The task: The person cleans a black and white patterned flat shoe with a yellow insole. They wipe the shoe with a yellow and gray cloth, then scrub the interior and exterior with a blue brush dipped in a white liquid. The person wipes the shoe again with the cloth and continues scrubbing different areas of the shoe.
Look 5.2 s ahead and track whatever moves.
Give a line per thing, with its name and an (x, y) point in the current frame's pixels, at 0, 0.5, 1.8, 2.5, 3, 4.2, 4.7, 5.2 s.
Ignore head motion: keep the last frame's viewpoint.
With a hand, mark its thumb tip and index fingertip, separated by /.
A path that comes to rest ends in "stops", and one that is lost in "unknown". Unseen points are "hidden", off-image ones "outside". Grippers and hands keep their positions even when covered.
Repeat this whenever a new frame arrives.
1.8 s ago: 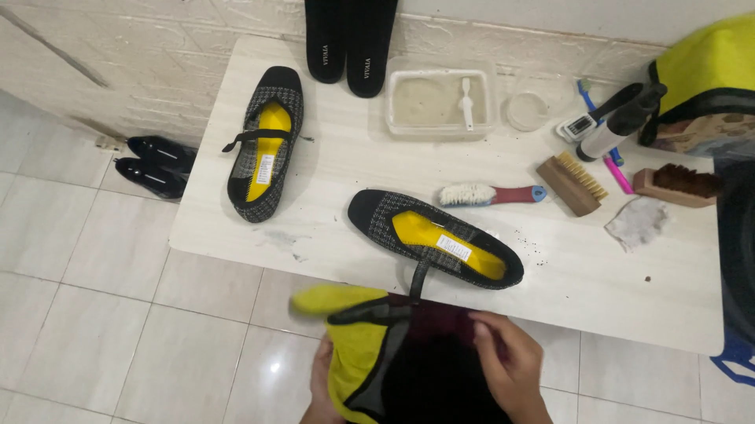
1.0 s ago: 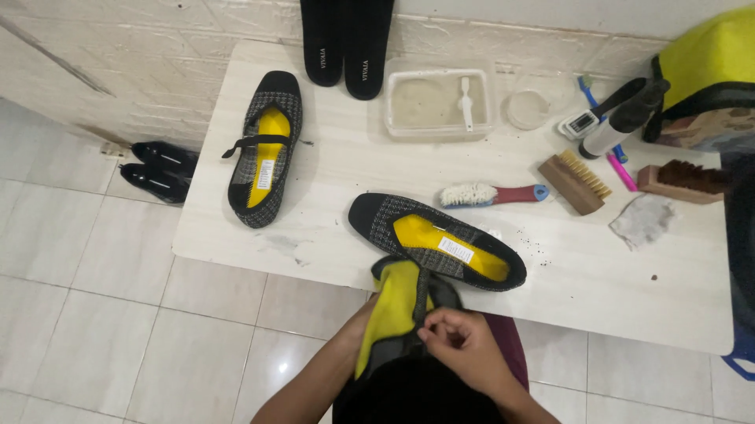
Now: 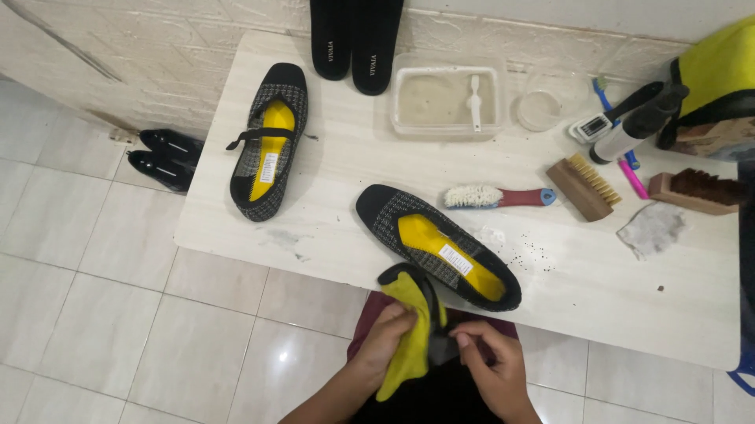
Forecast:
yellow and gray cloth: (413, 330) (421, 341) (516, 379) (505, 330) (502, 326) (469, 325) (560, 292) (582, 314)
left hand: (419, 312)/(423, 314) (415, 314)/(434, 321) (506, 422)/(532, 414) (420, 311)/(417, 306) (416, 325)/(418, 286) (432, 365)/(449, 314) (361, 260)/(361, 234) (376, 244)/(362, 213)
right hand: (460, 337)/(452, 338) (474, 314)/(464, 314) (545, 376)/(534, 369) (512, 310)/(516, 287) (512, 304)/(511, 287) (478, 347)/(472, 336) (567, 277)/(585, 254) (477, 240)/(480, 243)

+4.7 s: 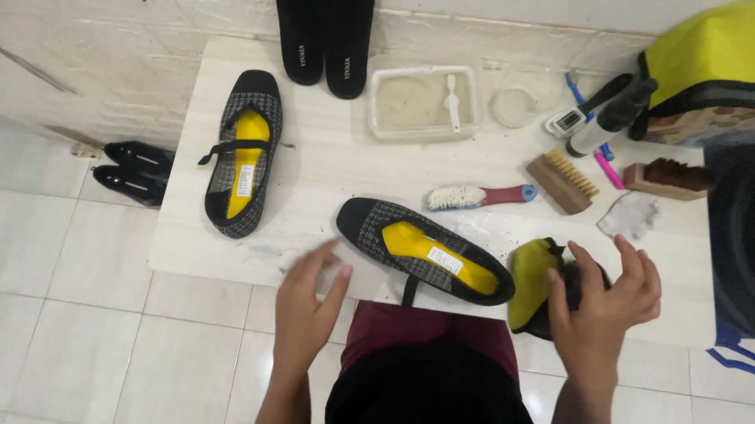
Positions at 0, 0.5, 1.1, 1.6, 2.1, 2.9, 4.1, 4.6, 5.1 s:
black and white patterned flat shoe with yellow insole: (425, 251) (422, 253) (421, 217) (403, 189) (388, 181) (394, 195) (390, 198) (385, 192) (411, 209)
yellow and gray cloth: (547, 289) (574, 302) stops
blue and red scrub brush with white bristles: (480, 196) (480, 196) (496, 205) (477, 197) (500, 112) (519, 61) (430, 225) (419, 228) (441, 193)
left hand: (348, 272)/(346, 245) (362, 254)/(345, 223) (385, 167)/(438, 175) (379, 133)/(412, 143) (365, 141)/(398, 134) (374, 149)/(405, 144) (380, 163)/(405, 141) (374, 165)/(402, 138) (396, 174)/(421, 154)
right hand: (553, 273)/(569, 250) (463, 241)/(466, 244) (487, 216)/(470, 208) (509, 206)/(502, 190) (506, 134)/(519, 105) (517, 79)/(532, 67) (444, 250)/(441, 221) (435, 256)/(424, 230) (444, 225)/(439, 197)

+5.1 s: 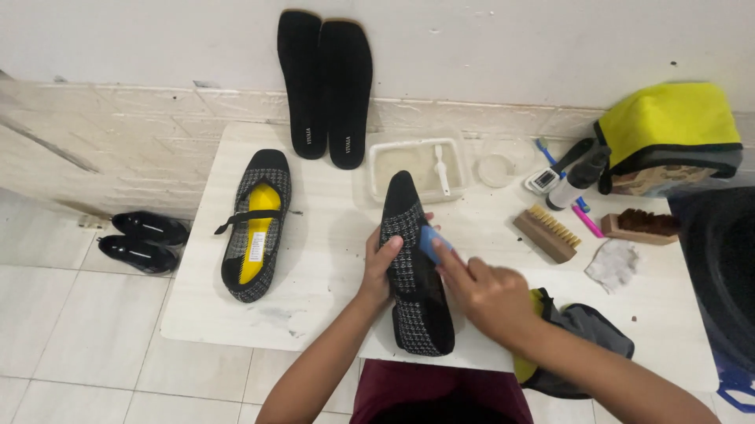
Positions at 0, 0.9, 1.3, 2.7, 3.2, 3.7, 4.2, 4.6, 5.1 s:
black and white patterned flat shoe with yellow insole: (413, 266) (401, 262) (408, 265) (431, 319) (426, 328) (416, 325) (420, 316) (429, 301) (438, 314)
blue and red scrub brush with white bristles: (439, 250) (438, 318) (433, 308) (456, 330) (536, 292) (476, 172) (433, 160) (517, 139) (508, 157)
left hand: (398, 235)/(418, 216) (392, 241)/(415, 209) (400, 245)/(420, 211) (451, 353)/(455, 282) (437, 381)/(445, 313) (416, 390)/(425, 326) (406, 355)/(428, 299) (417, 322)/(441, 273) (455, 350)/(473, 288)
right hand: (443, 279)/(437, 253) (460, 339)/(445, 312) (465, 328)/(446, 303) (478, 334)/(459, 318) (560, 320)/(538, 288) (483, 186)/(482, 167) (445, 165)/(442, 167) (529, 141)/(532, 158) (526, 163)/(525, 166)

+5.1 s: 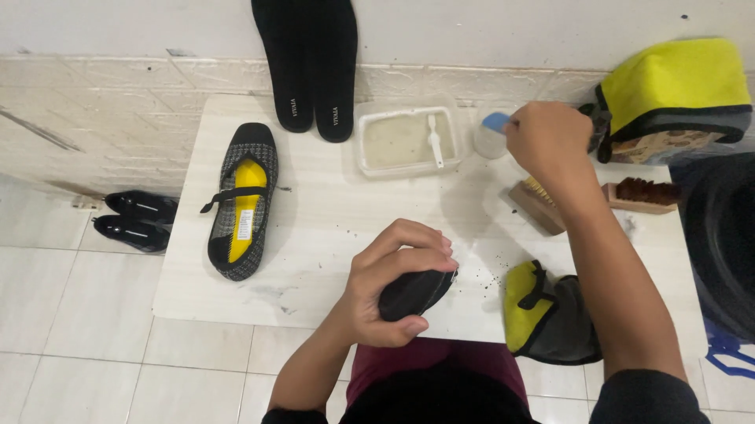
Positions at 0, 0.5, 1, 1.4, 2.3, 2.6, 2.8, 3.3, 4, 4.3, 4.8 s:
black and white patterned flat shoe with yellow insole: (415, 292) (432, 240) (469, 232) (448, 231) (444, 293) (473, 305) (479, 233) (485, 211) (481, 200) (486, 197) (477, 205)
blue and red scrub brush with white bristles: (500, 124) (475, 288) (457, 297) (460, 265) (452, 301) (455, 286) (458, 276) (463, 251) (470, 244) (473, 242) (478, 237)
left hand: (431, 329)/(453, 264) (456, 241)/(471, 209) (499, 248)/(512, 214) (471, 232)/(485, 204) (456, 362)/(463, 305) (503, 327)/(508, 276) (512, 249)/(520, 211) (523, 172)/(523, 151) (514, 192)/(516, 163) (521, 195)/(526, 168) (518, 174)/(520, 159)
right hand: (519, 129)/(519, 133) (501, 316)/(491, 281) (469, 303)/(469, 288) (471, 274)/(456, 261) (457, 307)/(451, 300) (497, 289)/(491, 295) (494, 270)/(491, 273) (483, 271)/(476, 261) (478, 267)/(473, 260) (471, 275)/(474, 272) (512, 250)/(490, 242)

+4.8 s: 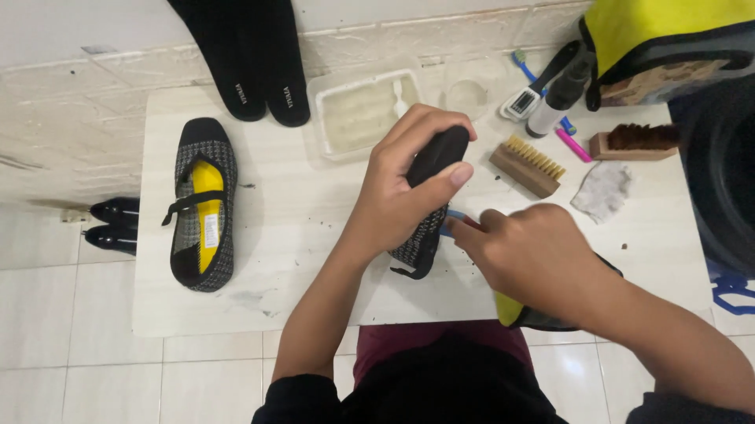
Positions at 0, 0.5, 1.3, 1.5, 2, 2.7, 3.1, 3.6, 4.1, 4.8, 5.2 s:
black and white patterned flat shoe with yellow insole: (427, 206) (434, 203) (411, 211) (390, 214) (387, 221) (404, 196) (415, 202) (412, 207) (396, 254) (402, 327) (397, 330)
blue and red scrub brush with white bristles: (453, 223) (440, 245) (526, 134) (425, 110) (391, 77) (448, 253) (448, 246) (430, 239) (427, 273) (438, 280) (433, 303)
left hand: (468, 165)/(475, 142) (477, 143)/(485, 131) (408, 159)/(431, 139) (357, 175)/(401, 144) (372, 193)/(415, 153) (425, 118)/(443, 101) (450, 129)/(463, 111) (439, 141)/(453, 121) (385, 253)/(413, 194) outside/(410, 382) (383, 419)/(395, 397)
right hand: (491, 233)/(466, 227) (450, 246)/(450, 233) (527, 161)/(523, 147) (431, 123)/(433, 104) (406, 91)/(409, 82) (466, 263)/(456, 256) (462, 257)/(459, 249) (450, 257)/(448, 254) (448, 282)/(446, 275) (456, 305)/(448, 283) (446, 306)/(442, 297)

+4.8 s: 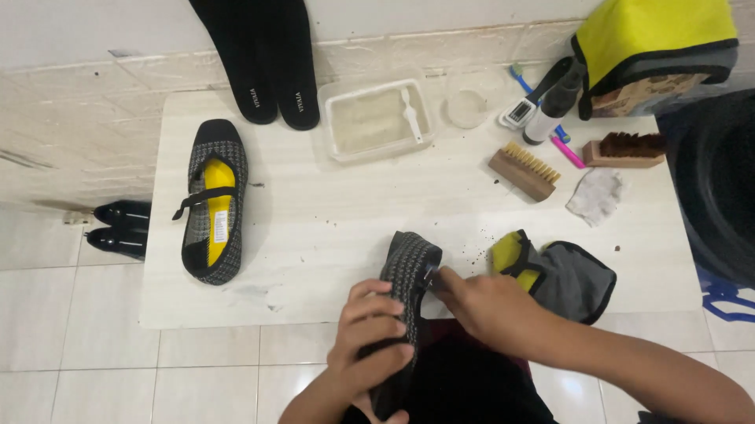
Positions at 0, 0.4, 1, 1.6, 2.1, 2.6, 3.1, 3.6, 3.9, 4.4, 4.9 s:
black and white patterned flat shoe with yellow insole: (403, 306) (398, 313) (389, 307) (386, 313) (374, 301) (395, 298) (411, 301) (411, 313) (419, 322) (410, 316) (381, 291)
blue and red scrub brush with white bristles: (436, 278) (432, 299) (438, 309) (450, 307) (398, 119) (400, 103) (459, 250) (452, 266) (451, 290) (436, 312) (397, 106)
left hand: (401, 414)/(411, 357) (385, 394)/(396, 375) (378, 388)/(384, 383) (349, 394)/(355, 388) (263, 374)/(297, 316) (335, 341)/(360, 308) (410, 344)/(414, 311) (405, 351)/(405, 316) (408, 357)/(416, 317) (400, 348)/(399, 306) (336, 316)/(379, 293)
right hand: (454, 302)/(446, 281) (444, 301)/(441, 293) (448, 315)/(442, 306) (461, 314)/(449, 307) (409, 121)/(428, 122) (403, 93)/(412, 96) (465, 205)/(485, 231) (464, 230)/(477, 250) (466, 264)/(470, 280) (457, 266)/(467, 285) (413, 106)/(414, 96)

